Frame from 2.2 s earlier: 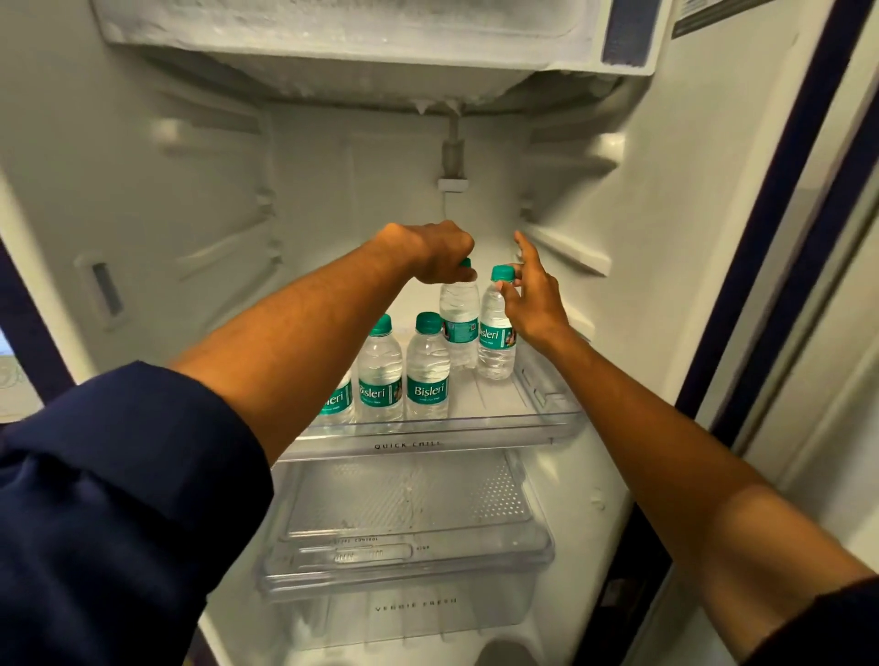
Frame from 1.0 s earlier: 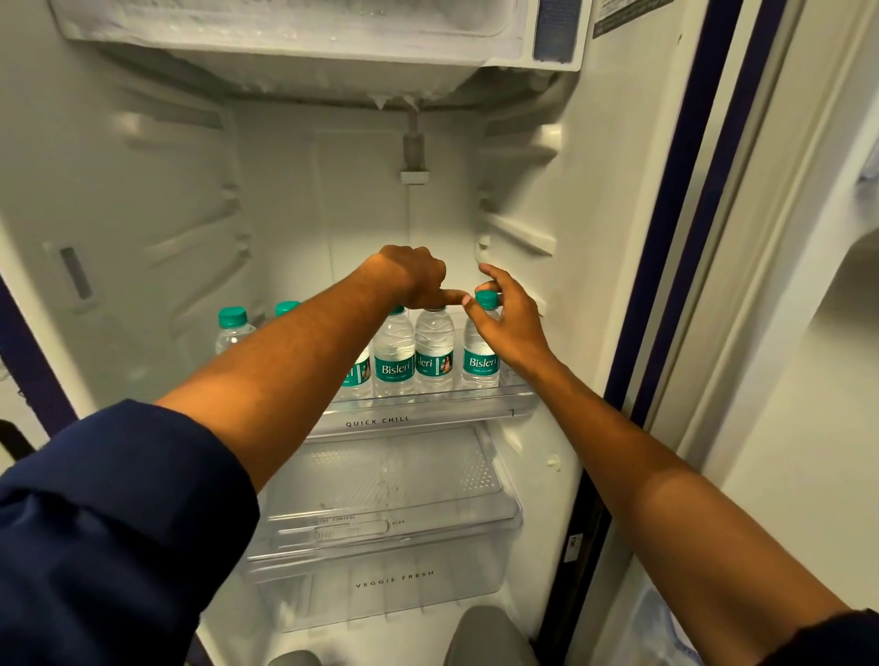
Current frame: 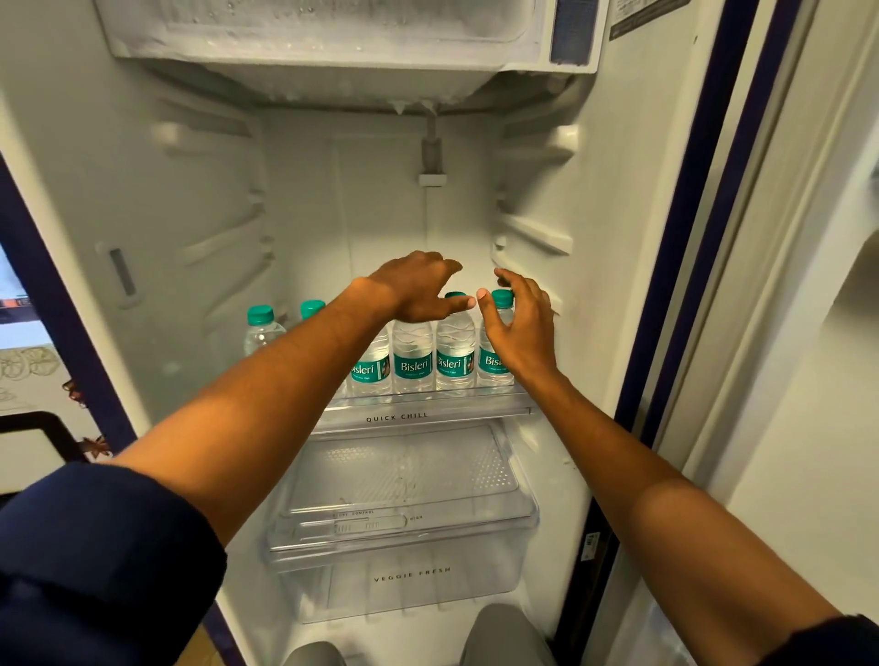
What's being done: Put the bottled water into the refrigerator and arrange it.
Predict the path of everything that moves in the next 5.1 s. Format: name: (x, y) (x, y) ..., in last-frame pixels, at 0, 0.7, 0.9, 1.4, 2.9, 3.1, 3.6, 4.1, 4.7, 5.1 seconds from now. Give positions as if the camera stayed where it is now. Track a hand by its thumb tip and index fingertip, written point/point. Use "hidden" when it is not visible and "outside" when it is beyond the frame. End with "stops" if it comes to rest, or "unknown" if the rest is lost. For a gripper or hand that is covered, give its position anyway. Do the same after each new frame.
small Bisleri water bottle with green cap: hidden hidden hidden outside outside outside outside outside (241, 516) (245, 353)
small Bisleri water bottle with green cap: hidden hidden hidden hidden outside outside outside (218, 639) (315, 464) (334, 310)
left hand: (473, 300)/(458, 265) (366, 408)/(333, 336) (330, 478)/(294, 409) (178, 665)/(119, 612) outside outside outside outside/(176, 649) (259, 460)/(286, 438) (262, 283)/(295, 270)
right hand: (481, 291)/(497, 272) (345, 401)/(371, 335) (316, 465)/(339, 397) (172, 659)/(185, 566) outside outside outside (210, 628)/(179, 617) (311, 433)/(287, 418) (348, 261)/(326, 238)

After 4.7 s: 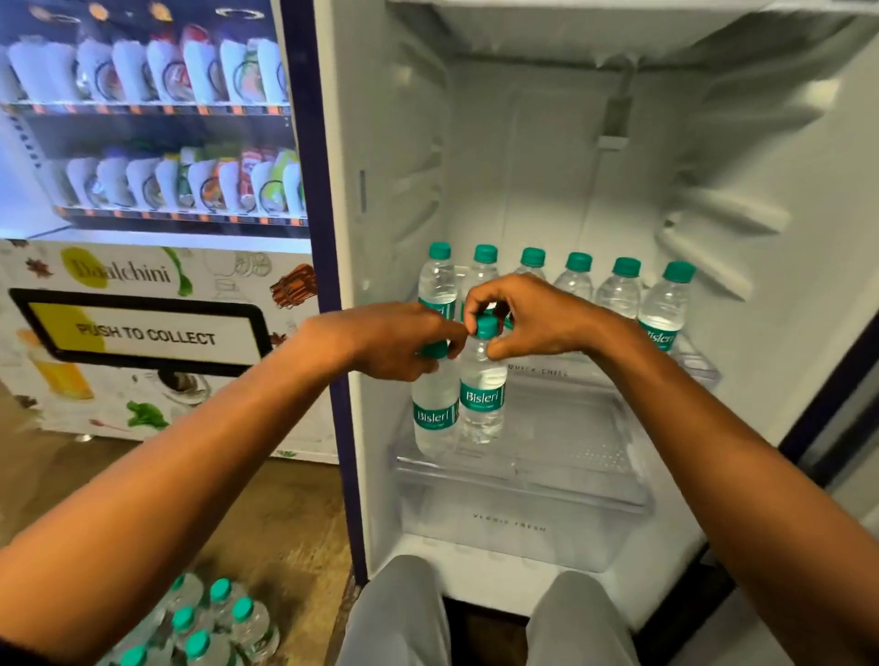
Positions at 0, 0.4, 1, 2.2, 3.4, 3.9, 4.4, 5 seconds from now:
small Bisleri water bottle with green cap: (435, 401) (475, 264) (490, 147) (452, 260) hidden (442, 270) stops
small Bisleri water bottle with green cap: (482, 382) (537, 246) (540, 144) (485, 265) (484, 255) stops
left hand: (438, 366)/(459, 355) (479, 210)/(507, 203) (487, 97)/(509, 78) (448, 235)/(465, 231) (485, 233)/(473, 164) (466, 324)/(449, 254) (450, 437)/(434, 374) (340, 556)/(324, 494)
right hand: (484, 355)/(468, 336) (558, 200)/(541, 176) (558, 112)/(545, 77) (488, 249)/(473, 239) (491, 218)/(511, 167) (465, 303)/(483, 242) (446, 423)/(457, 366) (328, 536)/(332, 475)

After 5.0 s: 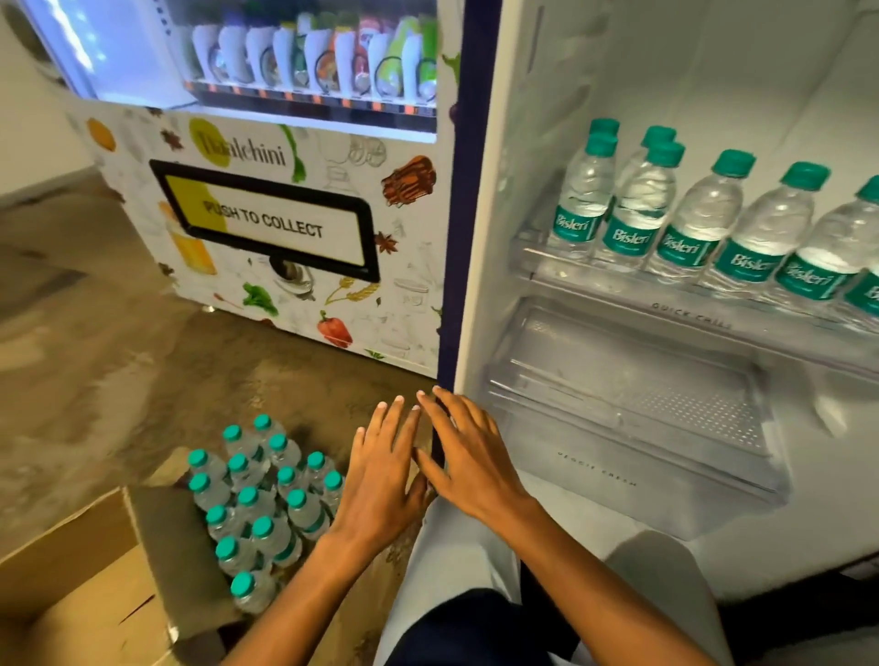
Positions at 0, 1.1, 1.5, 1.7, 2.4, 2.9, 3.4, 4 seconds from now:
small Bisleri water bottle with green cap: (308, 515) (302, 510) (302, 512) (304, 511) (307, 504) (328, 451) (337, 445) (483, 390)
small Bisleri water bottle with green cap: (335, 492) (335, 492) (330, 493) (330, 492) (345, 489) (366, 437) (388, 418) (548, 385)
left hand: (424, 469)/(413, 408) (295, 510)/(304, 493) (305, 511)/(310, 499) (304, 512)/(309, 503) (303, 498)/(316, 483) (329, 445)/(343, 431) (345, 426)/(365, 414) (504, 350)/(518, 326)
right hand: (415, 448)/(422, 391) (344, 515)/(317, 487) (325, 488)/(328, 474) (336, 484)/(338, 477) (347, 486)/(341, 475) (364, 438)/(352, 421) (384, 399)/(373, 378) (546, 341)/(526, 315)

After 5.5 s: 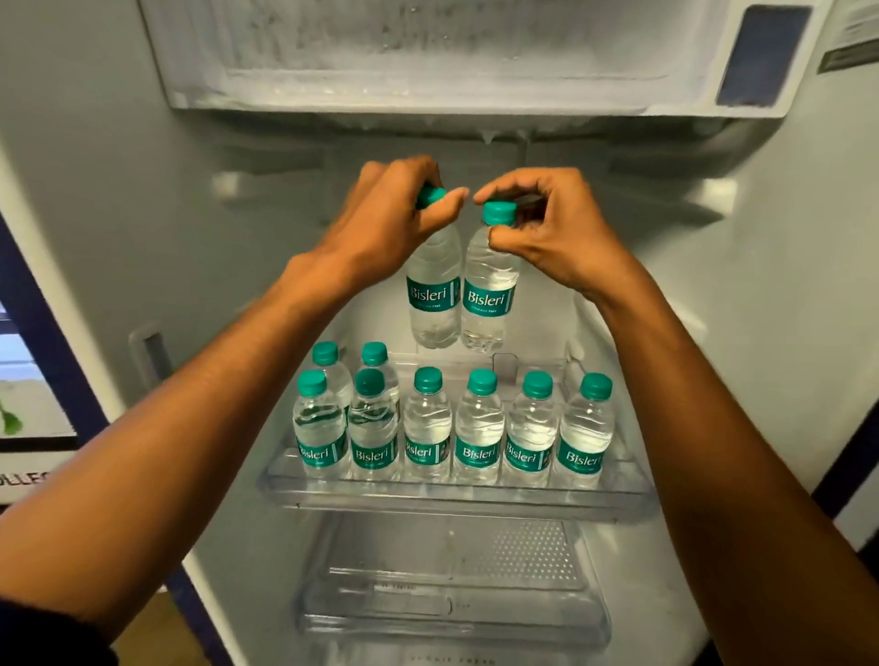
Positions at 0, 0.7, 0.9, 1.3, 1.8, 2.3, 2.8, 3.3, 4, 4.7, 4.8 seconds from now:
small Bisleri water bottle with green cap: (434, 272) (424, 361) (427, 369) (429, 372) (419, 368) stops
small Bisleri water bottle with green cap: (490, 279) (468, 361) (467, 373) stops
left hand: (466, 191)/(434, 207) (458, 333)/(433, 321) (458, 353)/(437, 336) (453, 354)/(432, 338) (426, 329)/(412, 296) (329, 539)/(283, 449) outside/(151, 663) outside outside outside outside
right hand: (487, 237)/(473, 200) (463, 341)/(458, 317) (464, 357)/(460, 333) (466, 359)/(462, 336) (448, 316)/(464, 280) (303, 497)/(341, 401) outside/(200, 631) outside outside outside outside

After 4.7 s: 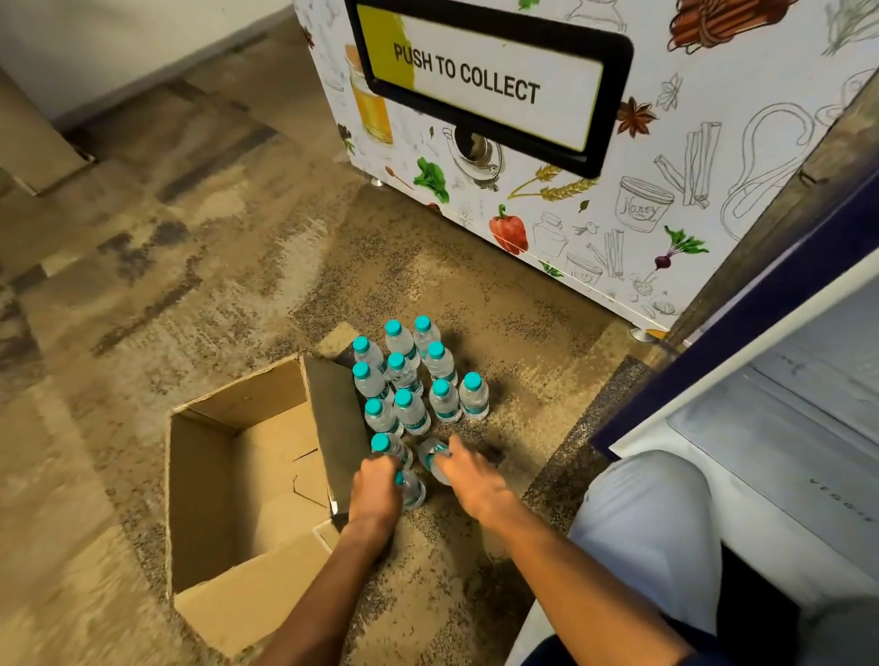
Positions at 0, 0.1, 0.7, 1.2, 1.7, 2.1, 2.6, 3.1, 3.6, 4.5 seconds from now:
small Bisleri water bottle with green cap: (408, 489) (409, 488) (421, 506) (544, 466) outside hidden hidden hidden hidden hidden
small Bisleri water bottle with green cap: (437, 460) (442, 465) (538, 458) (649, 439) outside hidden hidden hidden hidden hidden
left hand: (396, 479)/(401, 466) (396, 477)/(400, 463) (421, 493)/(415, 469) (526, 435)/(538, 409) (874, 472)/outside unknown
right hand: (442, 468)/(440, 448) (470, 477)/(454, 458) (523, 456)/(522, 432) (615, 394)/(631, 377) outside unknown

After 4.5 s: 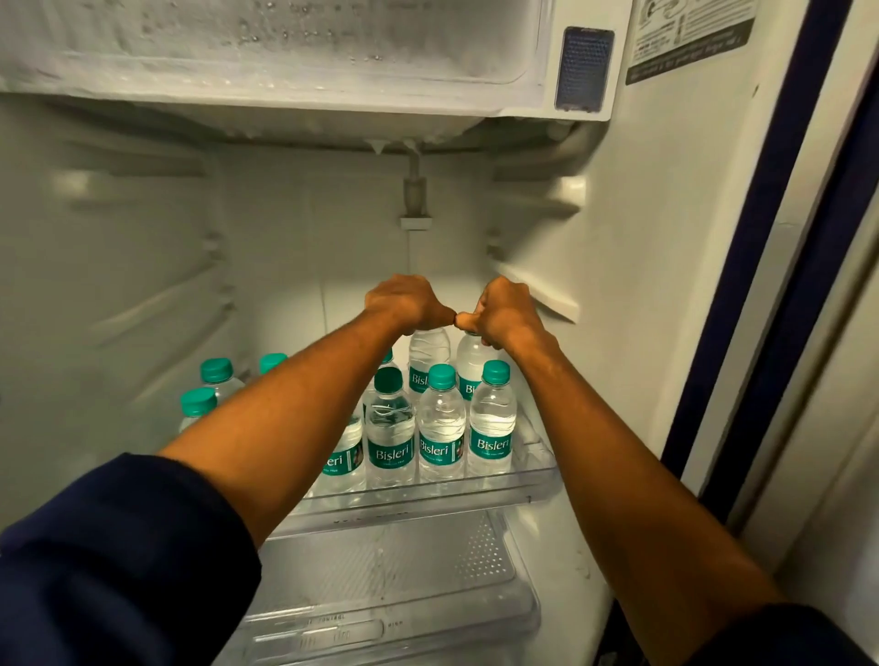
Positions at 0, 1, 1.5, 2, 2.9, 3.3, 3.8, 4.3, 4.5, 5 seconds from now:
small Bisleri water bottle with green cap: (429, 360) (430, 374) (405, 384) (405, 384) (405, 384) (405, 384) hidden hidden hidden hidden
small Bisleri water bottle with green cap: (475, 365) (471, 376) (454, 383) (454, 383) (454, 383) (454, 383) hidden hidden hidden hidden
left hand: (458, 310)/(421, 320) (457, 349)/(426, 345) (452, 329)/(417, 324) (400, 355)/(354, 287) outside/(201, 634) outside outside outside outside outside
right hand: (452, 317)/(477, 319) (451, 336)/(477, 336) (443, 321)/(481, 326) (388, 342)/(426, 272) outside/(266, 579) outside outside outside outside outside

